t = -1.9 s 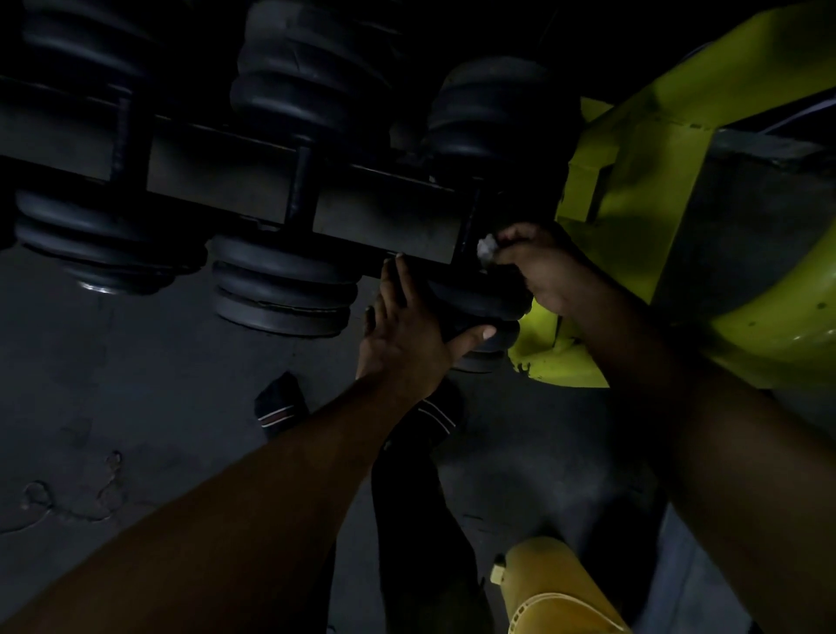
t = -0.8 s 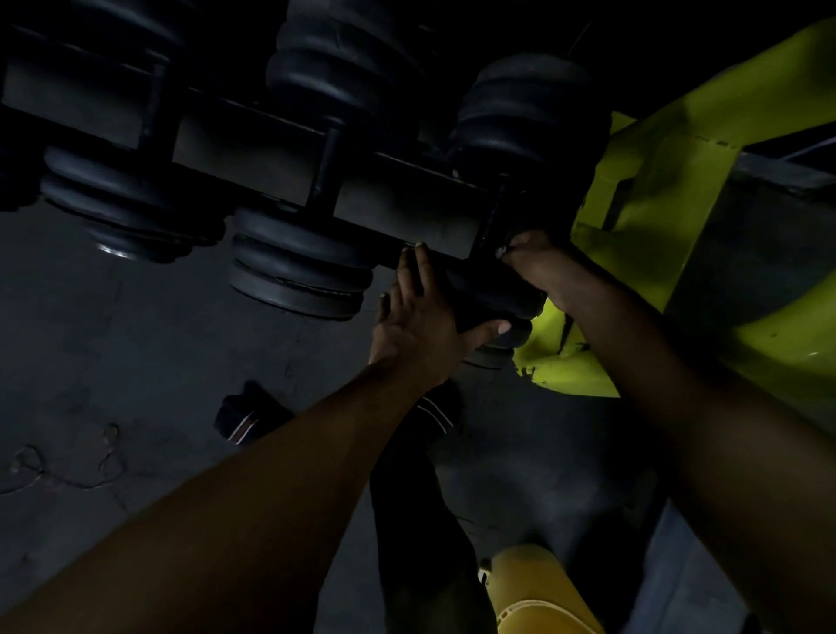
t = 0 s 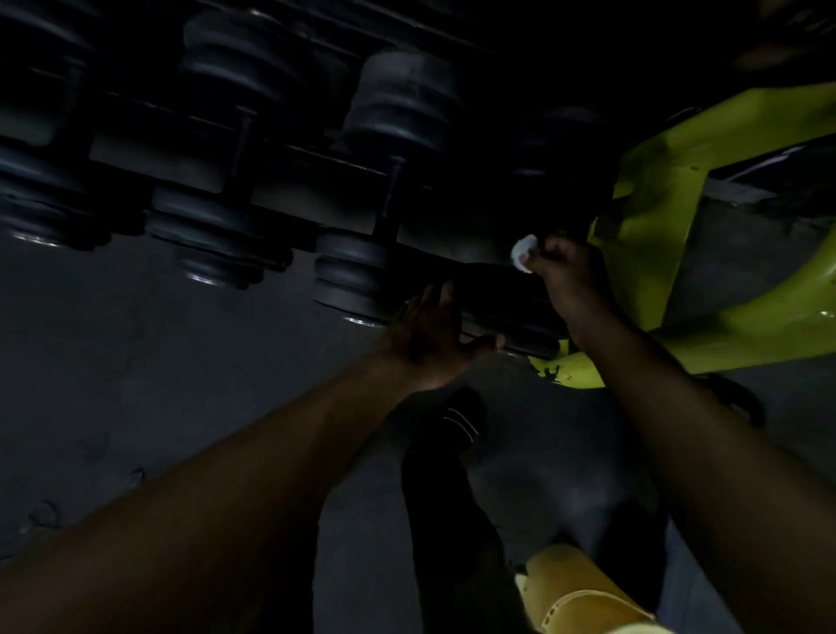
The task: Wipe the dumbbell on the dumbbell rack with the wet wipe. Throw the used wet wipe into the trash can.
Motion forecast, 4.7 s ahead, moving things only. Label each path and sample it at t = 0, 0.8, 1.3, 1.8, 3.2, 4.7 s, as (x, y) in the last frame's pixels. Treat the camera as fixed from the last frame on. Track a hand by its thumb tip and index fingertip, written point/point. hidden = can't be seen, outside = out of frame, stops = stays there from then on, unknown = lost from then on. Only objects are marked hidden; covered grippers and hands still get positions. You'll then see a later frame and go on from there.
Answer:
crumpled white wet wipe: (524, 252) outside hidden hidden hidden outside
left hand: (504, 332)/(458, 276) outside/(243, 398) unknown
right hand: (521, 254)/(525, 260) outside unknown

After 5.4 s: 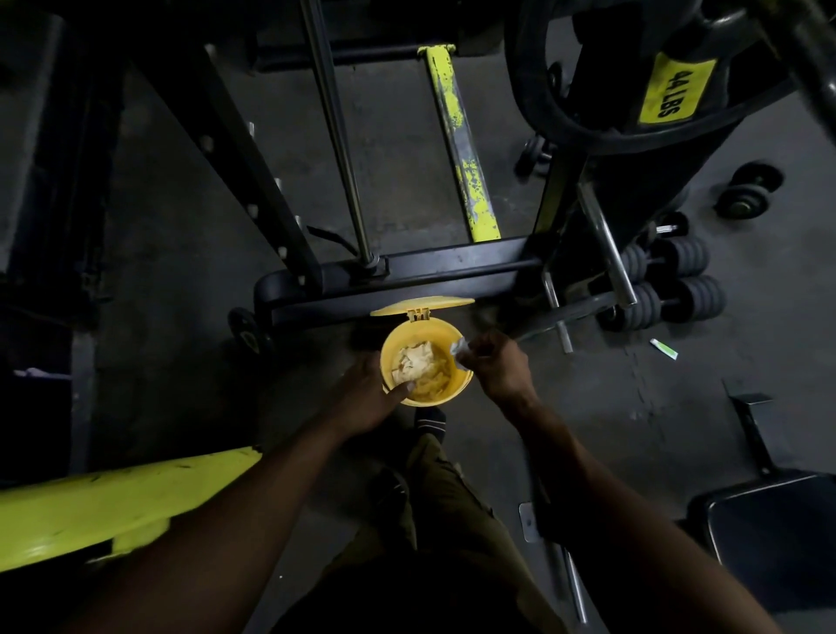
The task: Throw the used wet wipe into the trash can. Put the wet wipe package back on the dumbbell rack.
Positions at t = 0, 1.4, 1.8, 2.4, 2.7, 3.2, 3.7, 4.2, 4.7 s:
left hand: (412, 384)/(381, 353) (396, 400)/(356, 362) (399, 410)/(356, 369) (331, 454)/(268, 426) (227, 572)/(139, 561) outside outside outside outside
right hand: (455, 350)/(470, 360) (454, 367)/(467, 349) (455, 377)/(469, 364) (411, 395)/(418, 376) (310, 465)/(318, 433) outside outside outside outside

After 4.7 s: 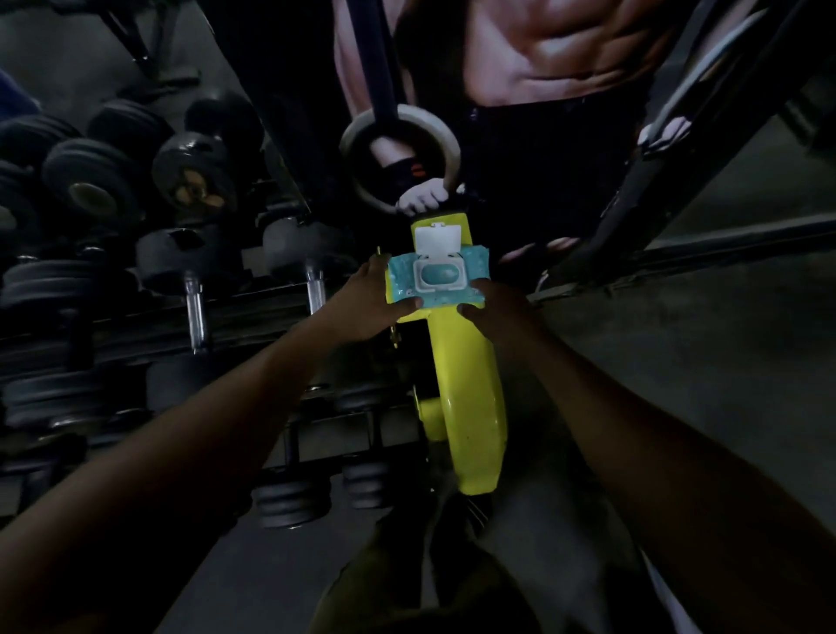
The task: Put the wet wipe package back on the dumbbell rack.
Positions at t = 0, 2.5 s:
left hand: (420, 302)/(395, 256) (442, 333)/(441, 276)
right hand: (456, 307)/(472, 285) (457, 274)/(467, 277)

